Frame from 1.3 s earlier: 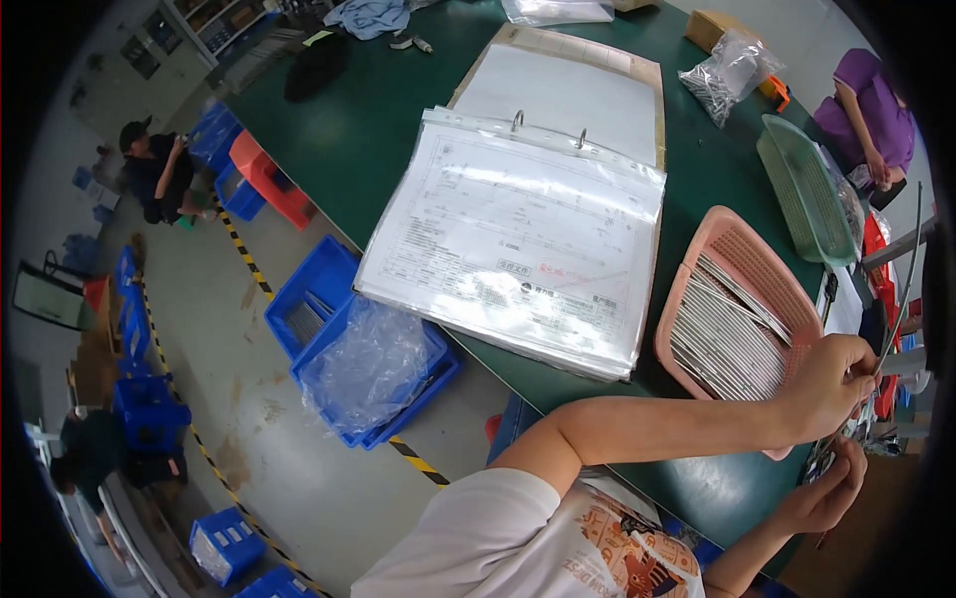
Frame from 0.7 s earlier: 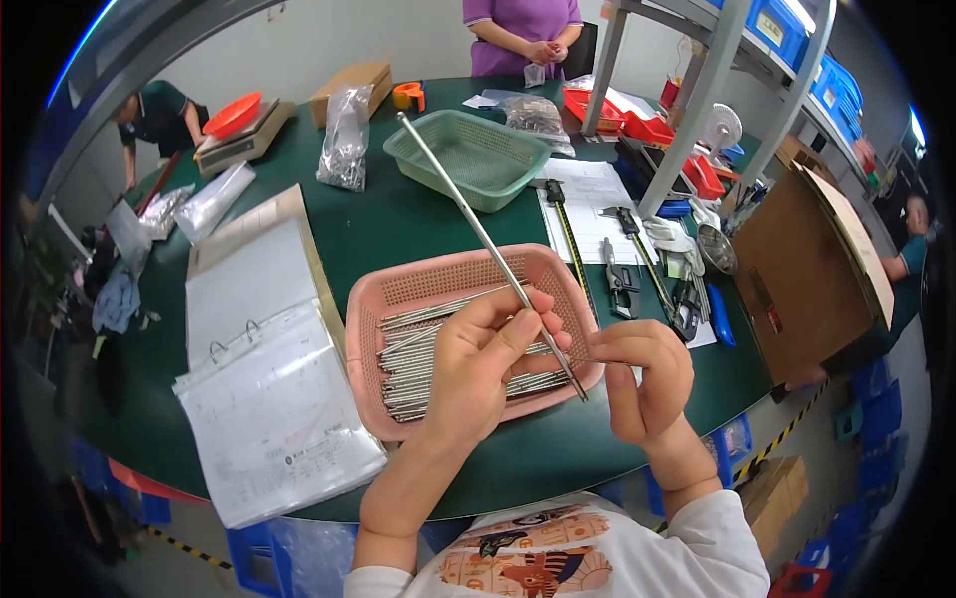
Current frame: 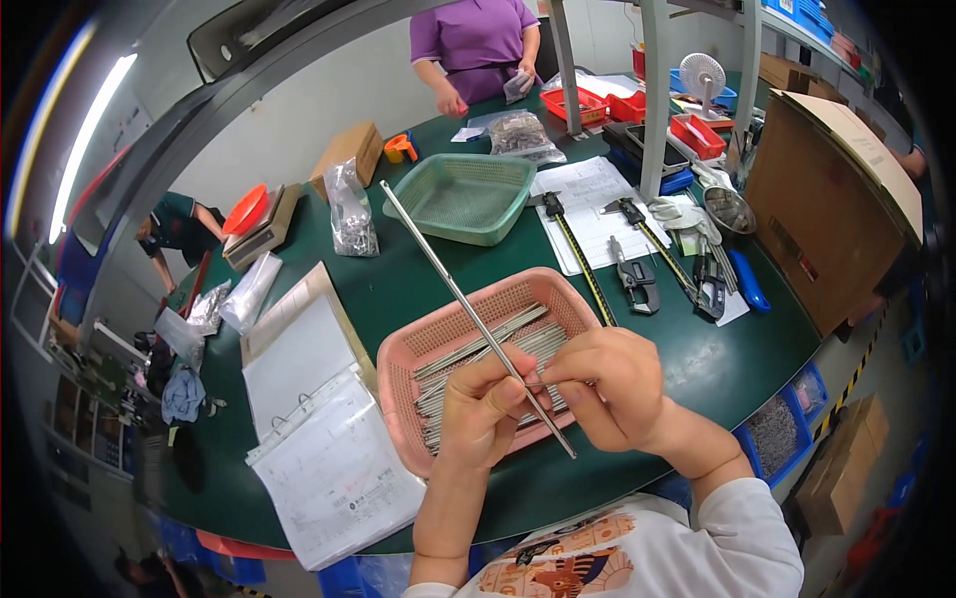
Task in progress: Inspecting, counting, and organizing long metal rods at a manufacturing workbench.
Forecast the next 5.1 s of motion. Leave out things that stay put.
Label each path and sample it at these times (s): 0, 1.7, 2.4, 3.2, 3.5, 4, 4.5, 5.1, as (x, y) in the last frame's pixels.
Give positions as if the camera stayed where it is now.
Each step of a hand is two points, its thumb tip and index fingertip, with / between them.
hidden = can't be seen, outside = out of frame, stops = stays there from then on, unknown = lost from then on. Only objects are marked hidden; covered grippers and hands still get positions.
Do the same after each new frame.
long metal rod: (478, 321) hidden (471, 317) (482, 381) (491, 381) stops
thin metal gauge pin: (538, 377) (568, 390) (573, 390) hidden hidden hidden hidden hidden
round steel bowl: (729, 211) (729, 211) (729, 211) (729, 211) (724, 212) (681, 356) (648, 427) (648, 427)
small clear tube with blue cap: hidden hidden hidden hidden hidden hidden (670, 415) (702, 375)
right hand: (557, 380)/(554, 373) (581, 386)/(579, 390) (575, 386)/(580, 394) (752, 256)/(750, 252) (739, 225)/(737, 240) (712, 350)/(710, 363) (694, 422)/(692, 419) (696, 381)/(686, 372)

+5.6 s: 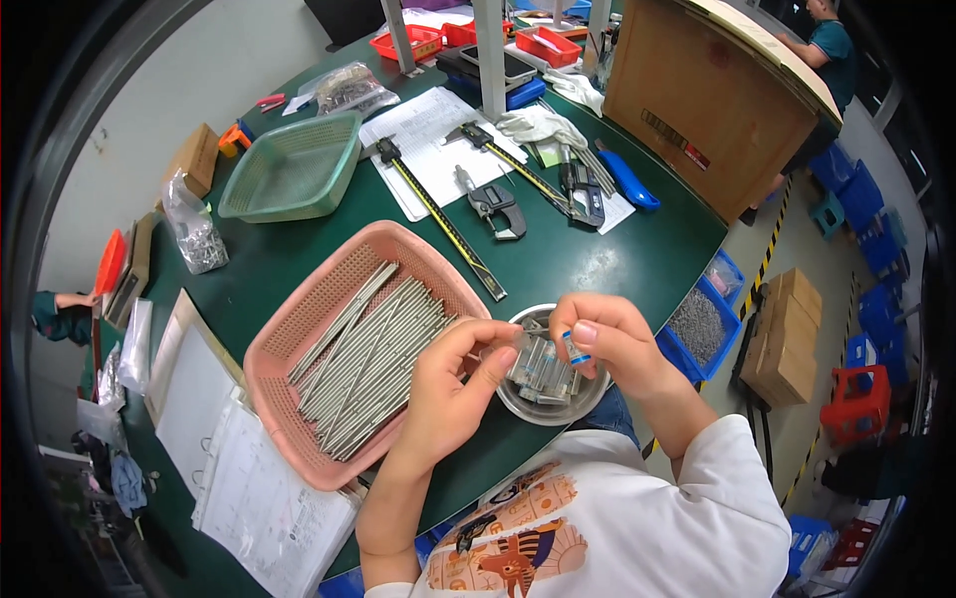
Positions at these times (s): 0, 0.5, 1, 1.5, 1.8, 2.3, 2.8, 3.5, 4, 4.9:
small clear tube with blue cap: (575, 347) (541, 346) (540, 342) (493, 354) (510, 359) (532, 366) hidden hidden hidden hidden
small clear plastic tube: hidden hidden hidden hidden hidden (568, 343) (545, 351) (566, 339) (552, 342) (525, 348)
left hand: (513, 355)/(514, 336) (522, 357)/(529, 338) (521, 365)/(527, 343) (481, 351)/(499, 359) (486, 353)/(484, 384) (538, 361)/(527, 363) (550, 368)/(544, 342) (535, 363)/(536, 331) (533, 361)/(538, 355) (491, 343)/(504, 327)
right hand: (579, 329)/(563, 349) (559, 335)/(536, 335) (553, 343)/(528, 325) (578, 337)/(553, 323) (578, 349)/(565, 339) (591, 342)/(589, 326) (556, 357)/(557, 341) (547, 343)/(549, 339) (578, 310)/(581, 310) (514, 359)/(509, 331)

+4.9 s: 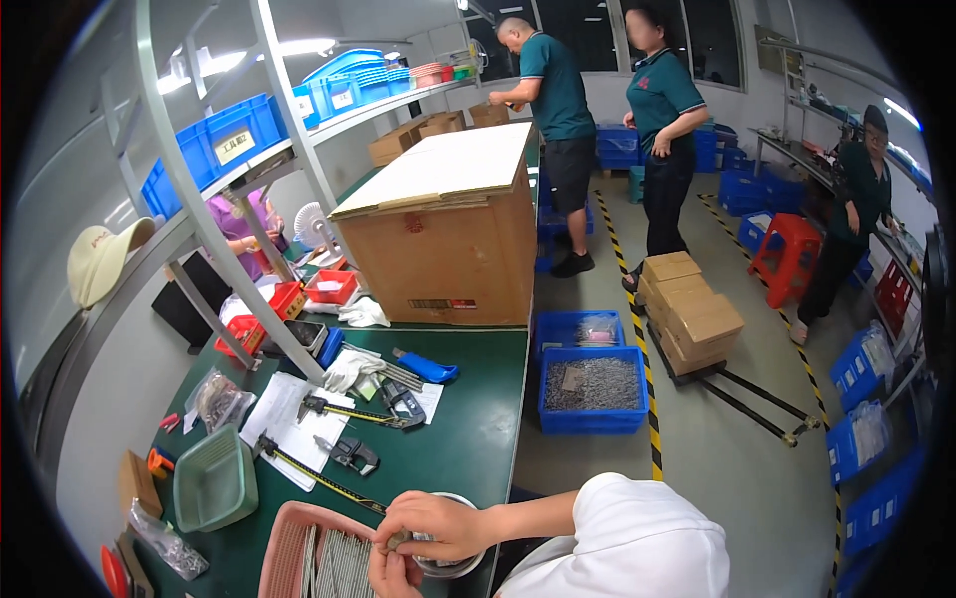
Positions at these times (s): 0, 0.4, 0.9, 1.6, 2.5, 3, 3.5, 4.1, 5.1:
long metal rod: (331, 594) (331, 594) (331, 594) (331, 594) (331, 594) (331, 594) (331, 594) outside (405, 581)
round steel bowl: (444, 538) (444, 538) (444, 538) (438, 542) (379, 314) (366, 324) stops
small clear plastic tube: (400, 540) (410, 543) (423, 548) (455, 527) hidden hidden hidden hidden hidden
left hand: (388, 546)/(395, 530) (380, 550)/(397, 539) (374, 548)/(393, 538) (453, 543)/(438, 532) (414, 582)/(410, 571) (401, 568)/(406, 562) outside outside outside
right hand: (400, 549)/(378, 536) (401, 553)/(379, 543) (409, 562)/(388, 552) (460, 518)/(459, 511) (395, 317)/(395, 325) (388, 550)/(369, 556) (369, 554)/(367, 567) (402, 542)/(399, 555) outside

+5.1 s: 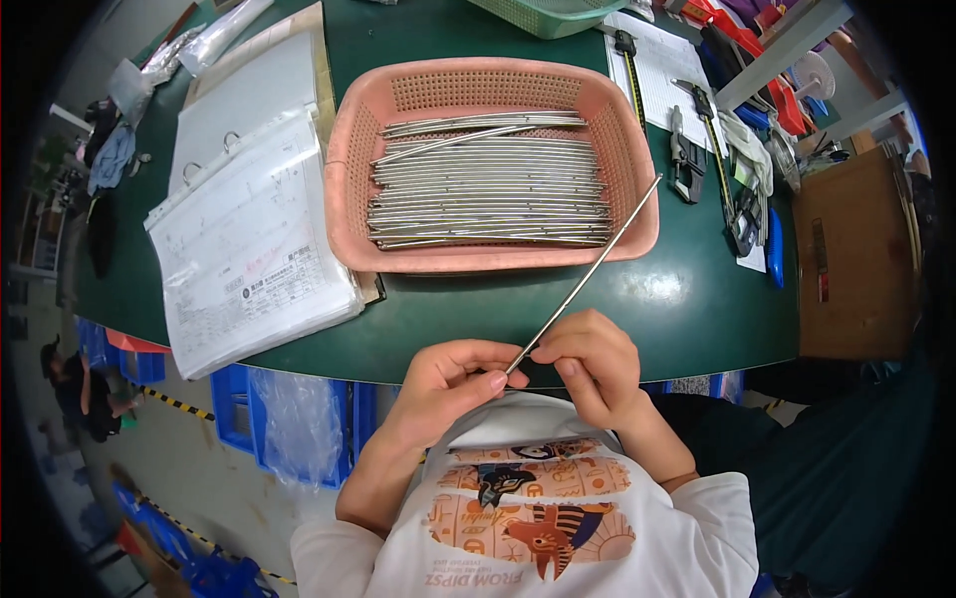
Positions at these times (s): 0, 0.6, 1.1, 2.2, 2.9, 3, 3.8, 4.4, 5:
long metal rod: (583, 284) (580, 262) (574, 259) outside (504, 1) (503, 0) (494, 3) (601, 87) (613, 111)
thin metal gauge pin: hidden hidden hidden hidden (612, 133) (618, 132) (669, 117) (702, 108) (682, 101)
left hand: (502, 375)/(516, 352) (520, 379)/(529, 336) (550, 306)/(568, 293) (467, 55)/(471, 26) (551, 104)/(556, 85) (550, 102)/(555, 84) (550, 101)/(553, 87) (605, 183)/(615, 165) (610, 210)/(619, 196)
right hand: (556, 357)/(547, 353) (550, 366)/(544, 355) (555, 378)/(551, 372) (603, 162)/(611, 155) (636, 140)/(641, 133) (640, 139)/(644, 133) (613, 132)/(613, 116) (709, 113)/(704, 97) (695, 105)/(675, 90)

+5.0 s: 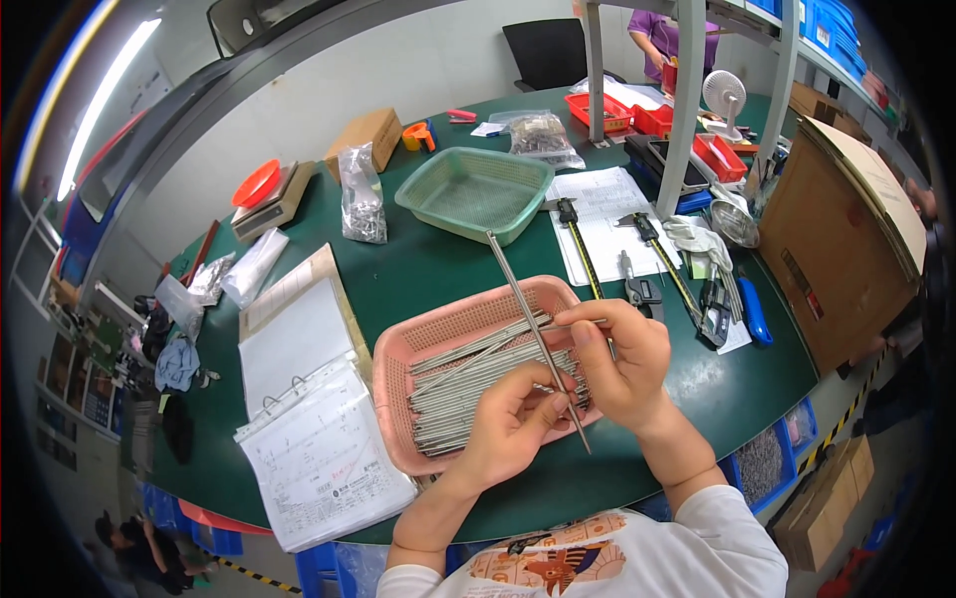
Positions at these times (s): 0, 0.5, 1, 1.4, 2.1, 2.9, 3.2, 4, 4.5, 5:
long metal rod: (539, 341) (469, 304) hidden hidden hidden hidden hidden hidden hidden hidden
long metal rod: hidden hidden hidden hidden hidden hidden (496, 279) (560, 346) (558, 345) (538, 337)
thin metal gauge pin: (571, 324) (632, 315) (699, 303) (756, 292) (711, 334) (663, 321) (664, 309) (588, 328) (581, 329) (600, 315)
left hand: (563, 400)/(568, 387) (529, 381)/(517, 356) (503, 393)/(474, 350) (461, 405)/(472, 394) (461, 350)/(458, 343) (464, 342)/(465, 336) (500, 321)/(495, 306) (577, 396)/(573, 354) (572, 397)/(574, 355) (555, 383)/(555, 346)
right hand: (580, 322)/(565, 317) (515, 333)/(518, 330) (523, 362)/(531, 363) (783, 302)/(754, 288) (740, 331)/(720, 328) (674, 322)/(664, 320) (695, 305)/(664, 304) (603, 325)/(606, 330) (599, 326)/(603, 331) (608, 314)/(610, 305)

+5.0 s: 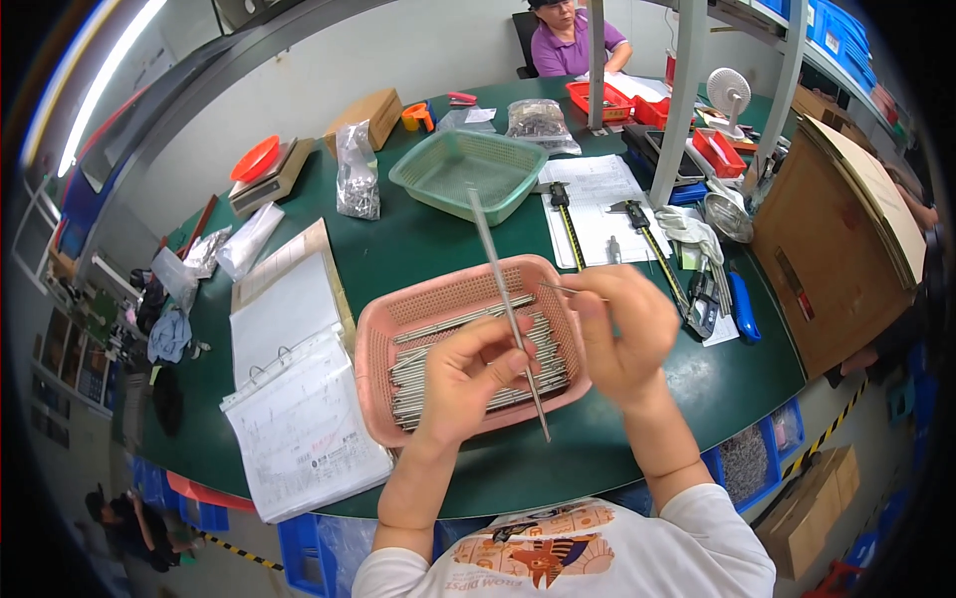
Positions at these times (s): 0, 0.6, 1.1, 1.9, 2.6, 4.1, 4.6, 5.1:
long metal rod: (509, 311) (447, 300) (444, 302) (386, 304) (470, 330) hidden hidden hidden
long metal rod: hidden hidden hidden hidden hidden (510, 322) (508, 318) (466, 307)
thin metal gauge pin: (568, 289) (513, 356) (507, 358) (506, 367) (622, 308) (524, 309) (519, 314) (521, 318)
left hand: (524, 358)/(526, 322) (460, 330)/(463, 289) (460, 330)/(462, 291) (390, 316)/(385, 281) (461, 358)/(474, 348) (512, 341)/(518, 323) (516, 338)/(517, 319) (469, 319)/(472, 306)
right hand: (576, 289)/(577, 280) (529, 349)/(535, 348) (522, 352)/(532, 354) (521, 356)/(524, 356) (634, 302)/(624, 298) (545, 305)/(538, 301) (536, 309)/(532, 299) (552, 319)/(550, 315)

